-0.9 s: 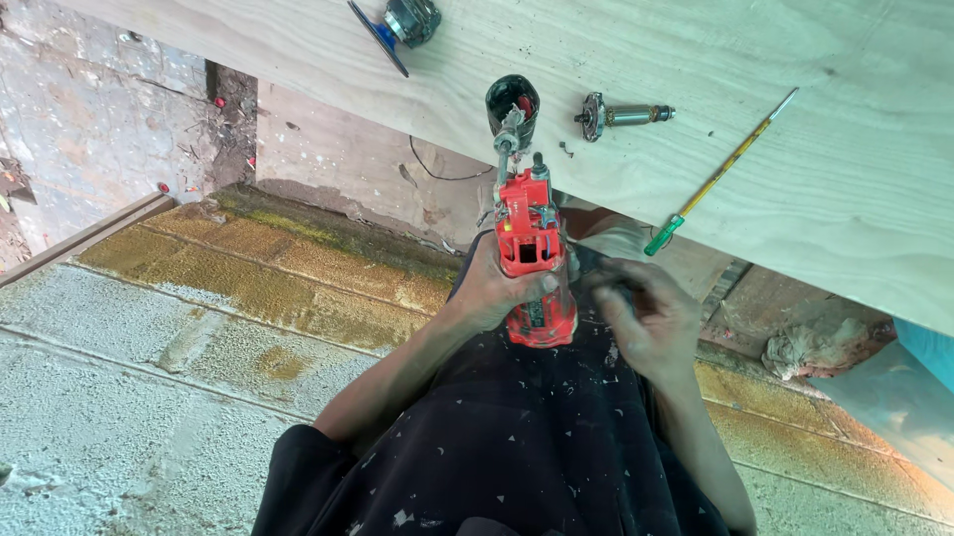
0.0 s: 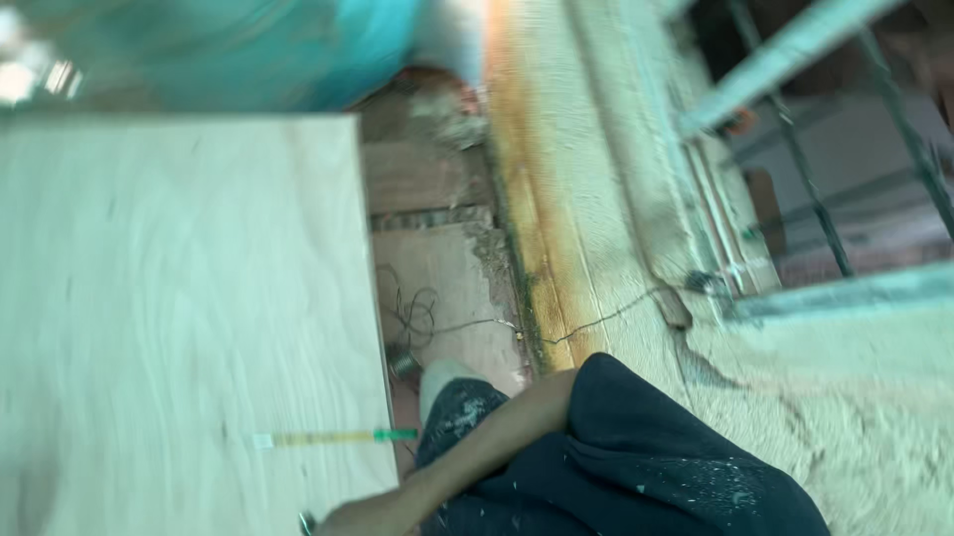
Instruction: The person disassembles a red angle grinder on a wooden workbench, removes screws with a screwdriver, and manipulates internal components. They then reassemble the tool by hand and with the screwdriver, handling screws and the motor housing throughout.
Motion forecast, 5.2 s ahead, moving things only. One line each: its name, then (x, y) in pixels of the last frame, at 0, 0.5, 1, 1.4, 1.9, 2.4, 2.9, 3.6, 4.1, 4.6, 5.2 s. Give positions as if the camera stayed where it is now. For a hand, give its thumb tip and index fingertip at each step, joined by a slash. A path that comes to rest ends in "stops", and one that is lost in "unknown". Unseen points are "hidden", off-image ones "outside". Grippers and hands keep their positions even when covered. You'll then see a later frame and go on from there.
black cylindrical motor housing: outside outside outside outside outside outside outside (330, 523) (345, 501) (343, 511) (356, 527)
small metal screw: (372, 526) (372, 526) (372, 526) (372, 526) (372, 526) (372, 526) outside outside outside hidden hidden
right hand: outside (315, 465)/(307, 462) (355, 532)/(355, 528) outside outside (358, 494)/(360, 491) (372, 533)/(359, 533) outside outside outside outside

